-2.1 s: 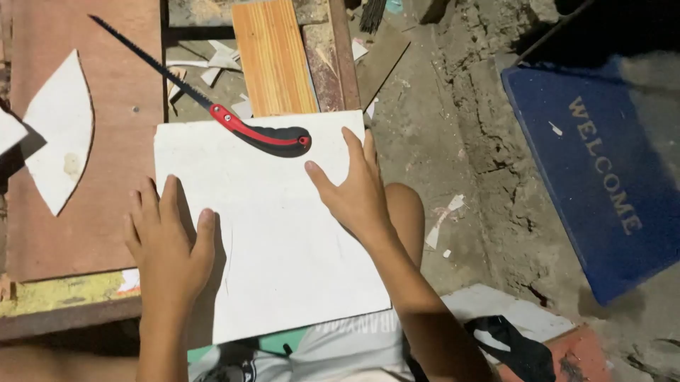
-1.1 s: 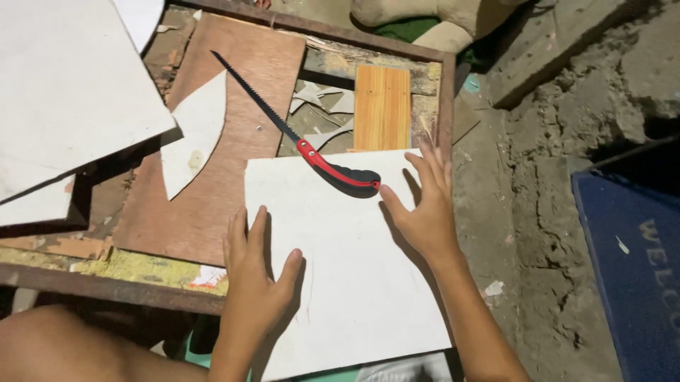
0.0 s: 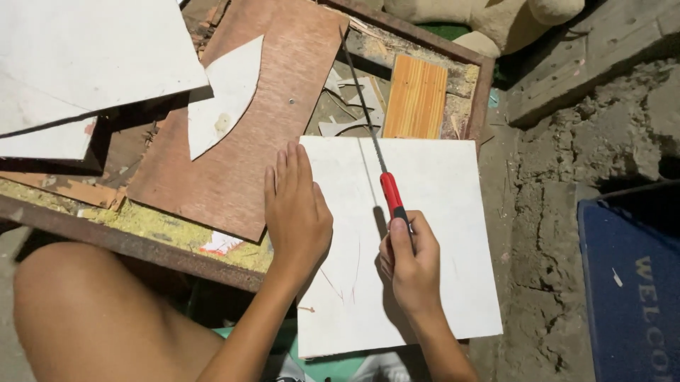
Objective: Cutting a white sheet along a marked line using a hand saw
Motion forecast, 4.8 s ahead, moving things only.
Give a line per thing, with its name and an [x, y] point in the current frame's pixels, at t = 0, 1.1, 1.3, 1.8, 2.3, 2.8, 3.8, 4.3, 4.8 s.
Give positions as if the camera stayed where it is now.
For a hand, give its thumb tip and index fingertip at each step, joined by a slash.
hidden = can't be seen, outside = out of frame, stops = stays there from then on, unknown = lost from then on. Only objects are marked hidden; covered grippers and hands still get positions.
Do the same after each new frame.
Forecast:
hand saw with red and black handle: [387, 177] [391, 174] [380, 190] [374, 212] [378, 220] [376, 227] [375, 223] [377, 225] [375, 216]
square white sheet with red marked lines: [395, 242] [375, 233] [377, 231] [381, 227] stops
left hand: [313, 187]/[301, 149] [295, 208]/[280, 211] [290, 181]/[268, 136] [307, 155]/[294, 117] [308, 156]/[295, 116] [307, 155]/[293, 116] [306, 156]/[300, 117] stops
right hand: [398, 220]/[386, 230] [404, 219]/[389, 223] [397, 233]/[382, 243] [388, 251]/[376, 264] [391, 259]/[380, 274] [390, 266]/[376, 279] [386, 263]/[374, 278] [385, 268]/[374, 281] [381, 255]/[375, 271]

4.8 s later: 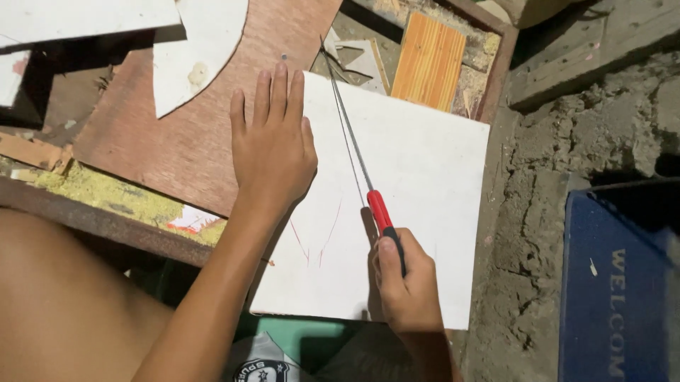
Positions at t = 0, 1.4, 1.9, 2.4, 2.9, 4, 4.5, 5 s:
hand saw with red and black handle: [373, 194] [403, 228] [400, 225] [392, 227] [395, 224] [385, 226] [382, 220] [391, 217]
square white sheet with red marked lines: [378, 207] [380, 221] [380, 221] [386, 221] [385, 214] [383, 214] [383, 218] [384, 222]
left hand: [305, 120]/[299, 73] [283, 126]/[269, 73] [282, 111]/[274, 60] [318, 127]/[301, 82] [311, 102]/[297, 103] [310, 98]/[308, 54] [309, 101]/[309, 57] [322, 117]/[310, 76]
right hand: [382, 241]/[373, 257] [416, 274]/[393, 287] [410, 273]/[393, 284] [405, 275]/[389, 288] [409, 270]/[392, 284] [399, 276]/[382, 285] [394, 269]/[383, 286] [405, 261]/[386, 279]

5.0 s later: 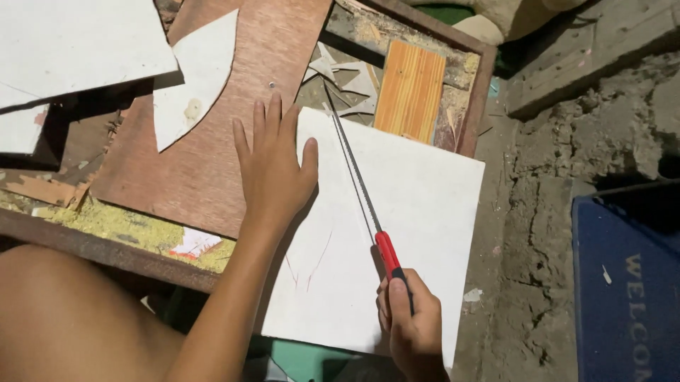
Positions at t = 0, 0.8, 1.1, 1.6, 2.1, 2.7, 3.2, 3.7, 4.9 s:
hand saw with red and black handle: [380, 235] [375, 225] [368, 225] [370, 230] [370, 249] [380, 261] [362, 228] [372, 265] [394, 246]
left hand: [310, 144]/[298, 107] [278, 135]/[274, 121] [304, 130]/[300, 95] [306, 131]/[301, 90] [303, 133]/[297, 94] [304, 133]/[299, 93] [304, 132]/[299, 93] [303, 132]/[297, 91] [291, 122]/[279, 84]
right hand: [394, 277]/[378, 295] [389, 268]/[372, 285] [384, 267]/[372, 288] [382, 276]/[368, 288] [383, 294]/[374, 317] [389, 302]/[378, 327] [371, 278]/[364, 302] [384, 304]/[371, 336] [404, 286]/[387, 298]

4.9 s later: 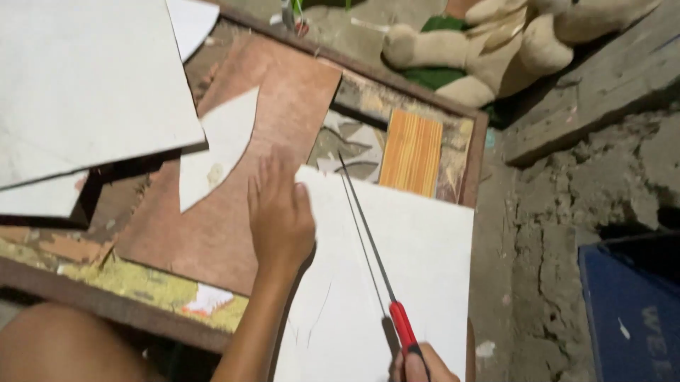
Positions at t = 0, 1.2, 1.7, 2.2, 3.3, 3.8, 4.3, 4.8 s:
hand saw with red and black handle: [395, 305] [376, 274] [374, 275] [369, 276] [372, 303] [363, 282] [363, 284] [362, 293]
left hand: [298, 188]/[288, 153] [315, 194]/[306, 158] [311, 194]/[300, 158] [310, 191]/[300, 158] [311, 190]/[302, 157] [310, 189]/[301, 156] [308, 218]/[308, 180] [309, 213]/[309, 175]
right hand: [406, 348]/[389, 361] [388, 316]/[382, 332] [385, 319]/[374, 326] [382, 324]/[364, 328] [382, 354]/[366, 375] [375, 330]/[364, 353] [374, 331]/[360, 352] [372, 339]/[356, 359]

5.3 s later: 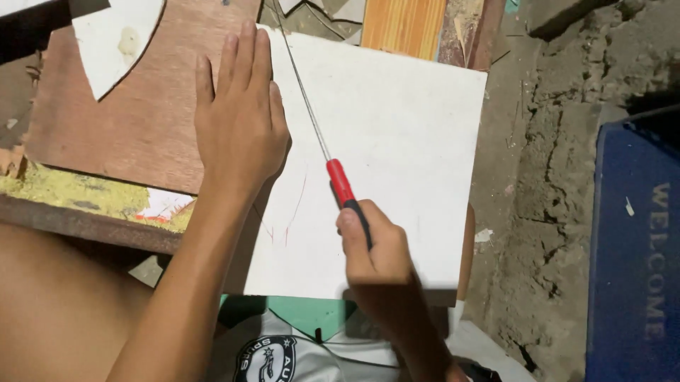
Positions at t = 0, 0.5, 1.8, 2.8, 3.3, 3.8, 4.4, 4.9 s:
hand saw with red and black handle: [333, 162] [331, 161] [363, 208] [367, 192] [367, 186] [352, 167] [368, 188] [452, 186]
left hand: [270, 85]/[262, 27] [270, 86]/[259, 29] [274, 85]/[262, 27] [274, 84]/[264, 26] [278, 86]/[265, 29] [275, 83]/[263, 27] [274, 82]/[261, 25] [244, 72]/[211, 11]
right hand: [348, 213]/[340, 237] [350, 215]/[339, 242] [376, 251]/[372, 289] [378, 240]/[382, 281] [378, 225]/[379, 264] [373, 214]/[375, 252] [392, 230]/[384, 270] [458, 236]/[448, 203]

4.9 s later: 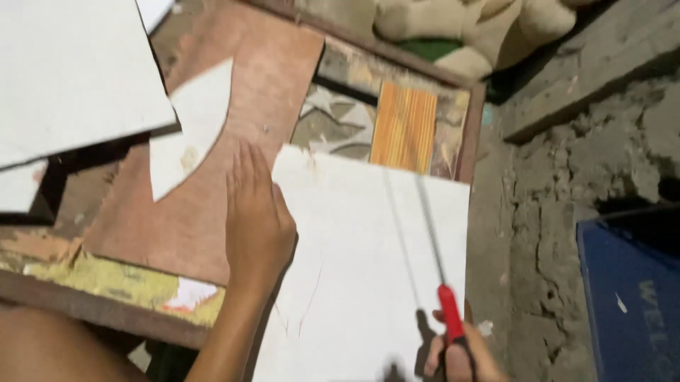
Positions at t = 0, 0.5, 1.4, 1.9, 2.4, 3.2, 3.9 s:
hand saw with red and black handle: [445, 288] [374, 293] [363, 268] [433, 262] [386, 288] [376, 288] [370, 298]
square white sheet with red marked lines: [367, 281] [367, 275] [368, 271] [365, 271] [368, 272] [366, 270] [366, 267]
left hand: [272, 186]/[254, 144] [294, 195]/[290, 152] [295, 190]/[290, 150] [272, 191]/[258, 152] [290, 188]/[277, 144] [295, 191]/[283, 151] [290, 188]/[281, 150]
right hand: [453, 338]/[443, 302] [391, 342]/[382, 296] [378, 314]/[368, 272] [448, 320]/[452, 267] [402, 342]/[394, 293] [391, 338]/[384, 292] [384, 343]/[373, 295]

